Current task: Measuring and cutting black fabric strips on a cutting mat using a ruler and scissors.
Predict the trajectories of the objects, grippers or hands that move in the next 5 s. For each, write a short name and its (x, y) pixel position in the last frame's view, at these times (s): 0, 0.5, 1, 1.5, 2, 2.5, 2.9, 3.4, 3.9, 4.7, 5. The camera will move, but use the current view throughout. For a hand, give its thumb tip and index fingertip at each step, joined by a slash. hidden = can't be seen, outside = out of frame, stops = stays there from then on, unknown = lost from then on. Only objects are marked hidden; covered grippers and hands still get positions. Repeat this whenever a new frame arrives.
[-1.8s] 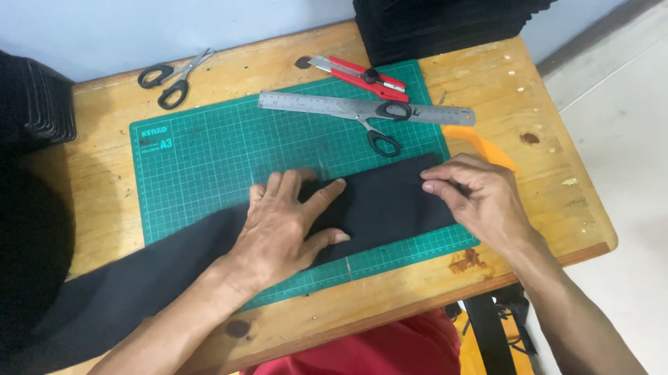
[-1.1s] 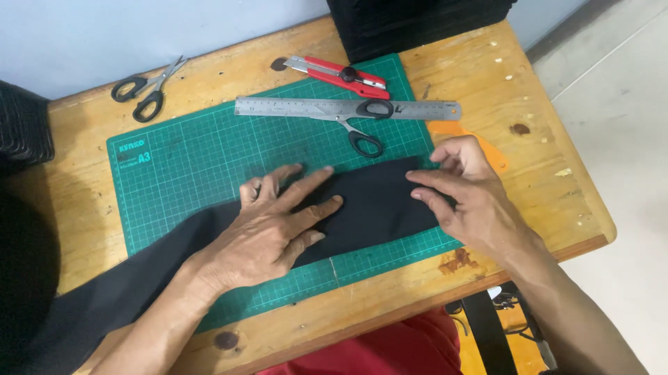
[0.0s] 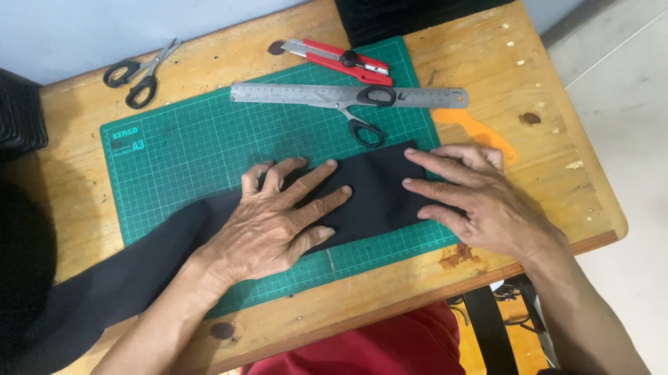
black fabric strip: (355, 206) (243, 216) (255, 211) (253, 210) (256, 214) (231, 229) (299, 221) (257, 234) (250, 234) stops
left hand: (329, 232)/(345, 192) (377, 224)/(352, 195) (384, 224)/(401, 185) (384, 225)/(400, 184) (384, 224)/(402, 184) (360, 233)/(376, 191) (277, 259)/(279, 218) (211, 274)/(219, 228) (205, 284)/(213, 241) (214, 291)/(220, 248) (214, 307)/(220, 251)
right hand: (419, 216)/(403, 187) (421, 216)/(404, 188) (426, 215)/(414, 178) (427, 214)/(409, 169) stops

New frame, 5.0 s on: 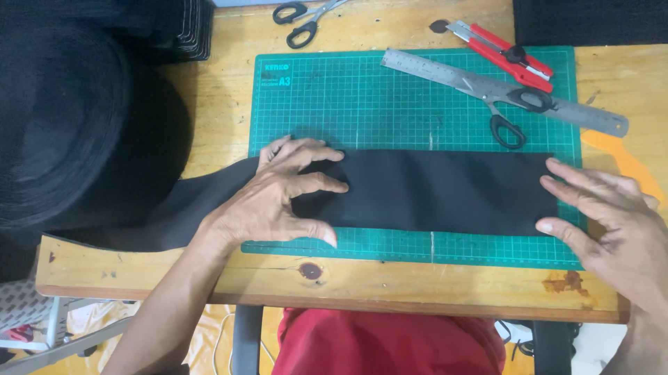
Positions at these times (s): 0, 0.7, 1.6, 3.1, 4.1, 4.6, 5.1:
black fabric strip: (365, 190) (377, 187) (382, 188) (370, 189) (376, 188) (389, 189) (387, 189)
left hand: (332, 244)/(345, 196) (344, 227)/(348, 196) (345, 224)/(351, 194) (345, 226)/(344, 195) (347, 225)/(348, 197) (352, 222)/(353, 195) (352, 221)/(355, 192)
right hand: (540, 224)/(542, 179) (547, 224)/(543, 182) (558, 221)/(537, 187) (551, 220)/(535, 193) (584, 122)/(583, 106) (539, 172)/(568, 189) (540, 176)/(570, 171)

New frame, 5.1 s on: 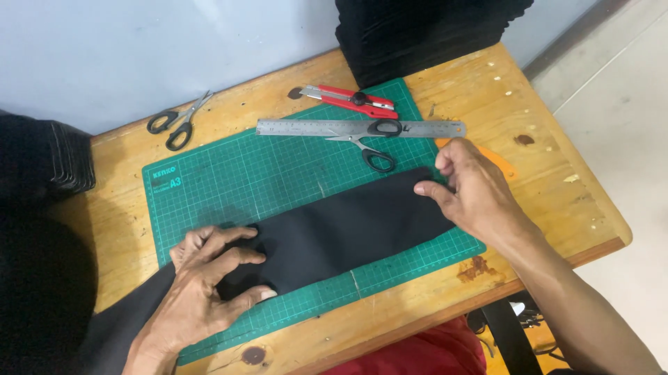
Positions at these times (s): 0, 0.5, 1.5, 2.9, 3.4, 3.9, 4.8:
black fabric strip: (292, 250) (292, 249) (261, 261) (277, 251) (273, 243) (265, 233) (273, 252)
left hand: (269, 293)/(263, 264) (264, 296)/(260, 262) (217, 275)/(224, 280) (258, 299)/(245, 258) (243, 274)/(234, 244) (238, 256)/(226, 236) (244, 277)/(248, 252)
right hand: (417, 188)/(435, 177) (417, 226)/(415, 188) (420, 228)/(417, 192) (416, 217)/(417, 163) (415, 198)/(415, 163) (413, 193)/(413, 161) (423, 208)/(407, 183)

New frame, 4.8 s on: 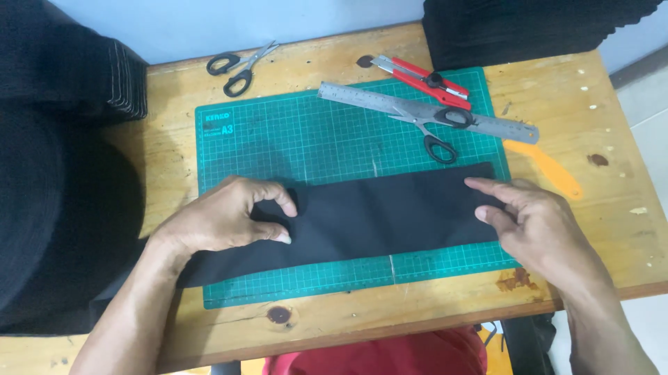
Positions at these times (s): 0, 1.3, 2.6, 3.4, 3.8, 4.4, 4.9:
black fabric strip: (318, 223) (320, 209) (329, 208) (337, 207) (336, 208) (335, 207) (318, 209)
left hand: (288, 241)/(294, 217) (284, 240)/(296, 209) (303, 257)/(298, 253) (302, 260)/(289, 260) (303, 261)/(286, 262) (300, 258)/(286, 261) (292, 256)/(281, 259)
right hand: (480, 210)/(467, 182) (482, 200)/(475, 181) (481, 199)/(477, 182) (482, 208)/(479, 188) (491, 218)/(475, 191) stops

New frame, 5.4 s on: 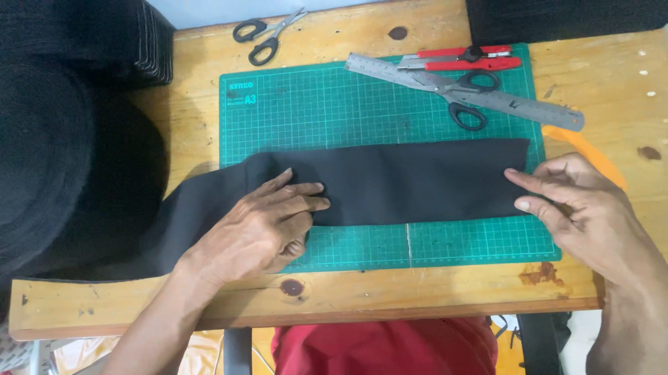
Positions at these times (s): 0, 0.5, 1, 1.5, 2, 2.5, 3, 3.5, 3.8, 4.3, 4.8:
black fabric strip: (339, 186) (347, 186) stops
left hand: (304, 231)/(302, 233) (330, 232)/(315, 223) (323, 224)/(328, 217) (316, 213)/(332, 216) (320, 216)/(338, 219) (315, 222)/(339, 217) (318, 220)/(334, 219) (313, 226)/(332, 221) (313, 227)/(330, 222) (320, 218)/(327, 216) (325, 220)/(332, 173)

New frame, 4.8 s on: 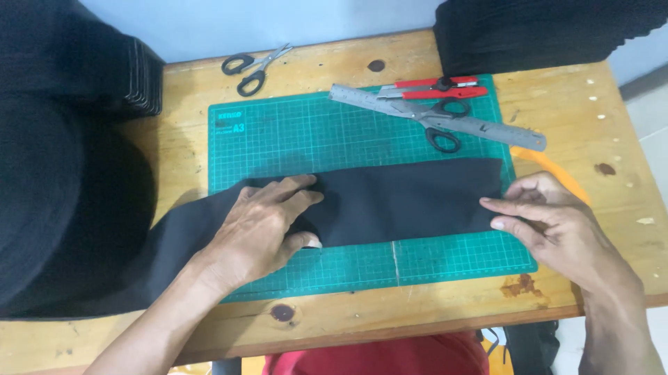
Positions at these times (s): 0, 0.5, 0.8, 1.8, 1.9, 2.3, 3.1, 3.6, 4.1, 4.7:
steel ruler: (436, 118) (436, 118) (437, 118) (433, 102) (393, 138) (384, 159) stops
right hand: (500, 225)/(485, 204) (510, 181)/(500, 168) (509, 144)/(500, 124) (498, 192)/(488, 173) (458, 205)/(448, 182) (450, 199)/(463, 162) (482, 202)/(478, 172) (488, 219)/(490, 176) (497, 221)/(489, 181) (467, 205)/(466, 188)

